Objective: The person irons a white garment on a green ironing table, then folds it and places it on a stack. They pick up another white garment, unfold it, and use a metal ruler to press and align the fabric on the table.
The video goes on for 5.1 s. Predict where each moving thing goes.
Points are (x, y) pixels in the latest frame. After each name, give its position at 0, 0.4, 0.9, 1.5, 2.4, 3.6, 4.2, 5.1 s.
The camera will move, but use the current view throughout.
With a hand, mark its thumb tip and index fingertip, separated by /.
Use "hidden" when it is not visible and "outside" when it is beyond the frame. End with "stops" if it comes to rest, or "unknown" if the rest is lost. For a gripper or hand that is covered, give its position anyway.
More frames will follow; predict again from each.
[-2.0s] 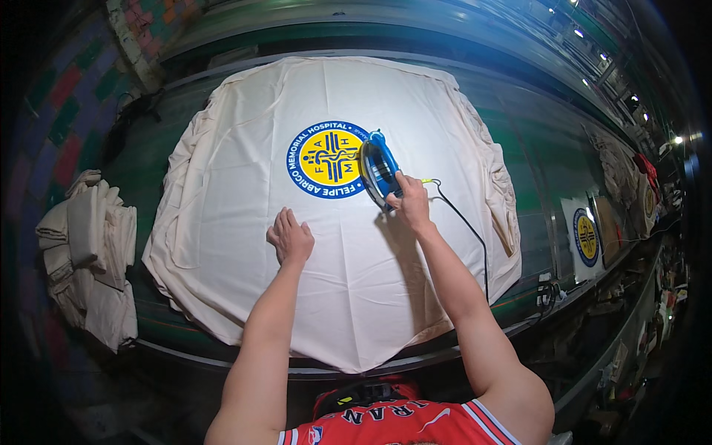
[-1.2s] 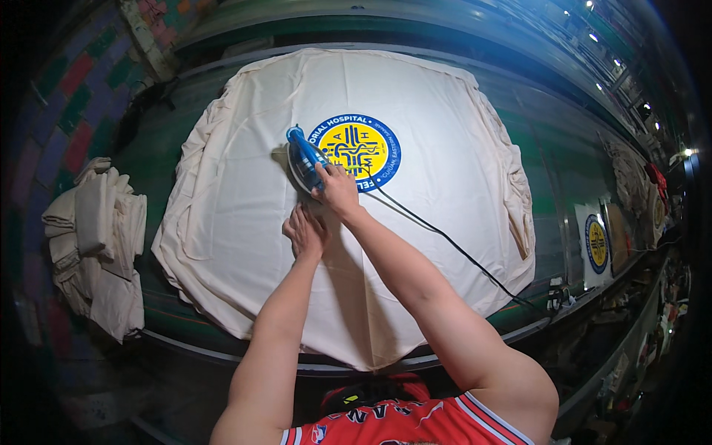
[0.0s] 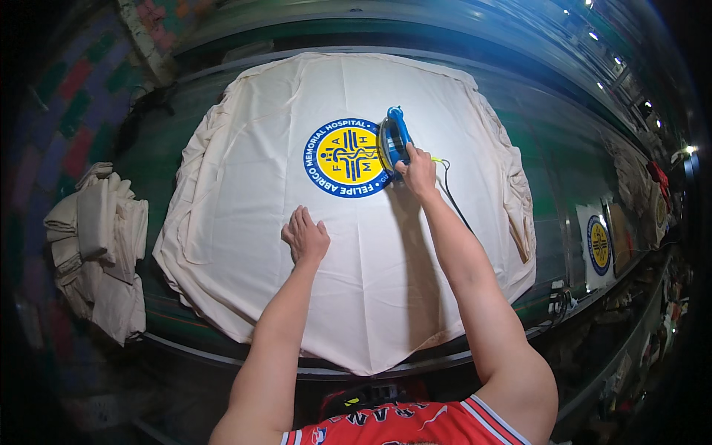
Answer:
blue electric iron: (393, 142) (371, 120) (320, 123) (350, 115) (301, 138) (378, 167) (303, 179) (408, 167)
right hand: (399, 165)/(409, 145) (376, 141)/(384, 124) (328, 145)/(333, 124) (350, 135)/(360, 118) (312, 161)/(314, 137) (387, 194)/(395, 169) (318, 211)/(319, 181) (415, 191)/(425, 167)

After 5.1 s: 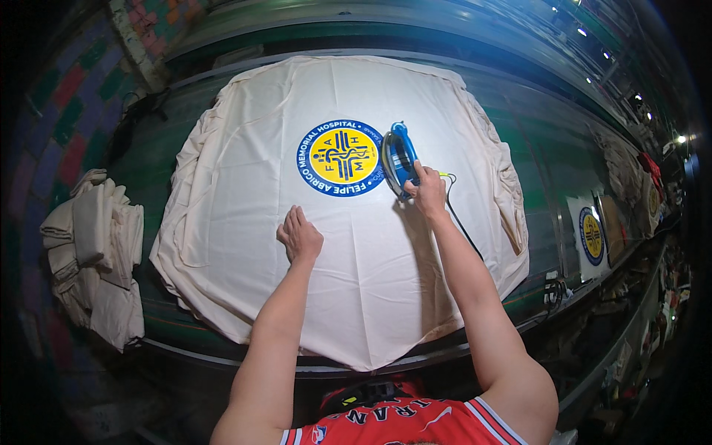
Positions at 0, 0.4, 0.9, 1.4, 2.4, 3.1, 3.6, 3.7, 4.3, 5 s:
blue electric iron: (399, 162) (381, 136) (367, 116) (333, 113) (324, 119) (291, 149) (339, 134) (341, 137) (374, 188) (423, 274)
left hand: (309, 225)/(298, 208) (309, 223)/(297, 206) (307, 218)/(295, 201) (308, 218)/(296, 200) (307, 220)/(294, 203) (307, 223)/(295, 206) (309, 222)/(297, 205) (307, 223)/(295, 206) (303, 227)/(290, 210) (327, 280)/(312, 262)
right hand: (407, 185)/(416, 162) (382, 159)/(393, 139) (368, 134)/(379, 120) (336, 133)/(345, 116) (320, 140)/(330, 124) (307, 171)/(306, 147) (331, 158)/(345, 140) (335, 161)/(348, 143) (382, 207)/(393, 187) (444, 289)/(447, 267)

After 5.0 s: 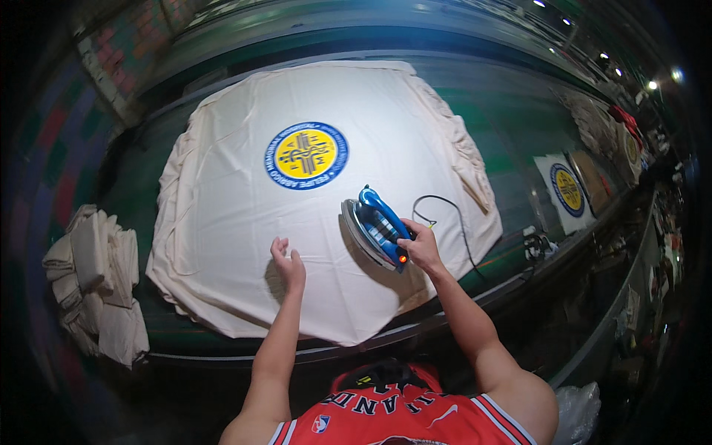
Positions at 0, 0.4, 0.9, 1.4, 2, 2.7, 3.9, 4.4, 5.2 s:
blue electric iron: (376, 229) (561, 220) (625, 212) (627, 207) (621, 178) (619, 170) (607, 155) (607, 167) (607, 167)
left hand: (295, 252)/(280, 238) (458, 269)/(450, 254) (547, 251)/(549, 239) (538, 231)/(536, 221) (589, 197)/(587, 193) (602, 183)/(600, 181) (599, 172)/(597, 172) (596, 177)/(593, 175) (588, 210)/(584, 207)
right hand: (398, 240)/(397, 220) (556, 242)/(559, 229) (616, 229)/(618, 223) (621, 224)/(622, 220) (617, 194)/(618, 191) (615, 182)/(616, 179) (598, 165)/(601, 165) (597, 173)/(600, 173) (596, 190)/(597, 189)

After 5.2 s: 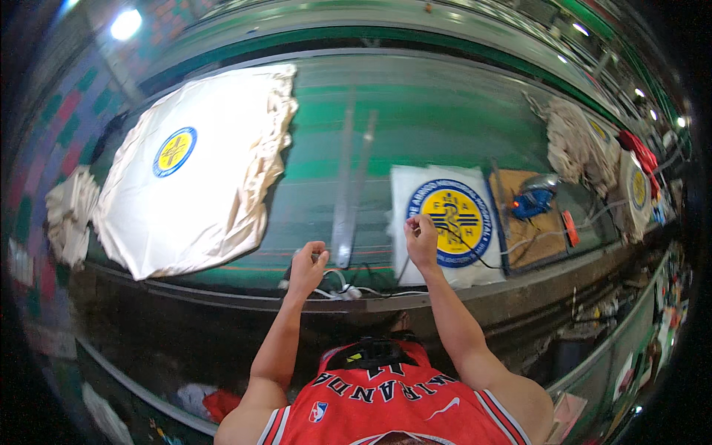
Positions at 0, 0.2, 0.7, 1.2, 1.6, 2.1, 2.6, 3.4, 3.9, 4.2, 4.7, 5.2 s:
white cloth with round hospital logo: (195, 172) (195, 172) (195, 172) (195, 172) (195, 172) (122, 203) (109, 198) (102, 190) (97, 193) (94, 203) (95, 210) (97, 211)
left hand: (327, 253)/(322, 245) (262, 281)/(259, 274) (182, 325)/(182, 320) (165, 344)/(165, 340) (139, 315)/(140, 312) (122, 272)/(124, 277) (104, 255)/(104, 257) (100, 241)/(100, 236) (89, 235)/(89, 231) (88, 245)/(88, 242) (89, 260)/(90, 257) (92, 249)/(93, 245)
right hand: (407, 225)/(410, 223) (334, 245)/(336, 242) (202, 300)/(204, 294) (173, 318)/(177, 313) (154, 289)/(155, 285) (133, 271)/(133, 267) (125, 256)/(125, 250) (115, 235)/(113, 228) (115, 237)/(115, 233) (113, 250)/(112, 246) (108, 267)/(114, 267) (116, 249)/(118, 245)

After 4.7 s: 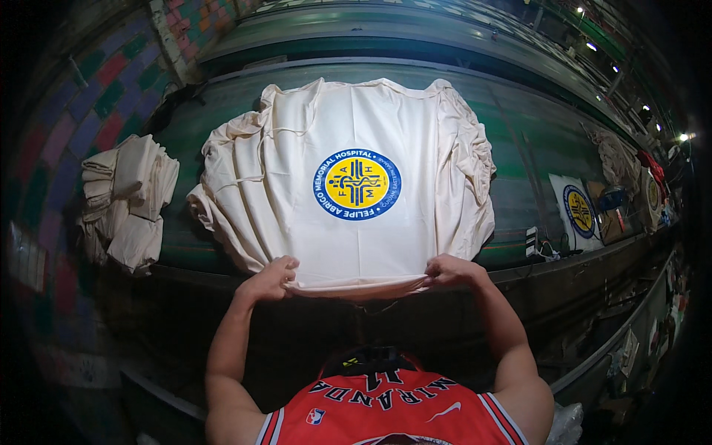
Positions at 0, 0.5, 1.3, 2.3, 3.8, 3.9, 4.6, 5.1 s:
white cloth with round hospital logo: (353, 185) (349, 179) (349, 188) (352, 185) (352, 203) (352, 205) (356, 211) (354, 217)
left hand: (294, 285)/(296, 279) (296, 262)/(295, 255) (286, 279)/(284, 281) (280, 265)/(274, 265) (249, 286)/(246, 274) (245, 282)/(239, 274) (255, 253)/(259, 237) (251, 226)/(241, 221)
right hand: (424, 281)/(429, 279) (421, 251)/(419, 245) (415, 281)/(415, 276) (425, 264)/(428, 259) (464, 264)/(466, 262) (468, 257)/(475, 257) (466, 240)/(459, 229) (443, 217)/(463, 200)

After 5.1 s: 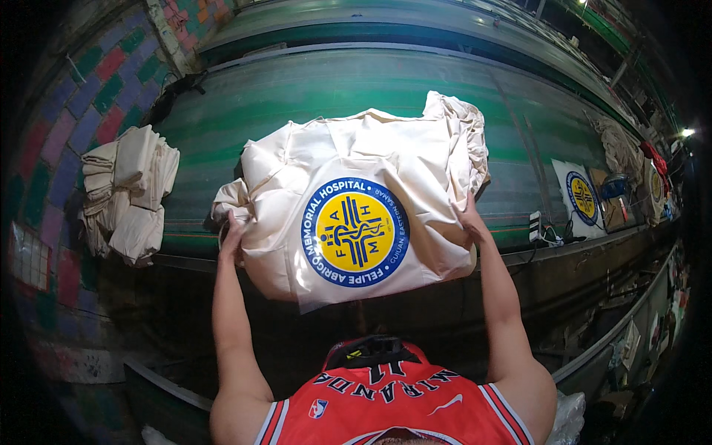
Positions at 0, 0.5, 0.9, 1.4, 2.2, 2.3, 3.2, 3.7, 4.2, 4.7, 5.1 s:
white cloth with round hospital logo: (356, 207) (357, 216) (358, 215) (361, 211) (352, 226) (356, 230) (358, 232) (375, 250) (352, 217) (345, 211) (370, 221)
left hand: (245, 217)/(236, 212) (258, 219)/(242, 218) (261, 221)/(266, 217) (243, 194)/(240, 195) (239, 197)/(229, 199) (250, 189)/(233, 189) (251, 221)/(242, 226) (293, 258)/(305, 255) (261, 219)/(254, 217) (271, 198)/(281, 200) (274, 212)/(269, 213)
right hand: (450, 207)/(472, 190) (448, 213)/(451, 206) (461, 206)/(445, 185) (457, 186)/(465, 178) (458, 194)/(472, 192) (452, 196)/(463, 191) (457, 217)/(463, 207) (443, 232)/(432, 228) (444, 188)/(432, 189) (417, 191)/(410, 185) (463, 206)/(475, 200)

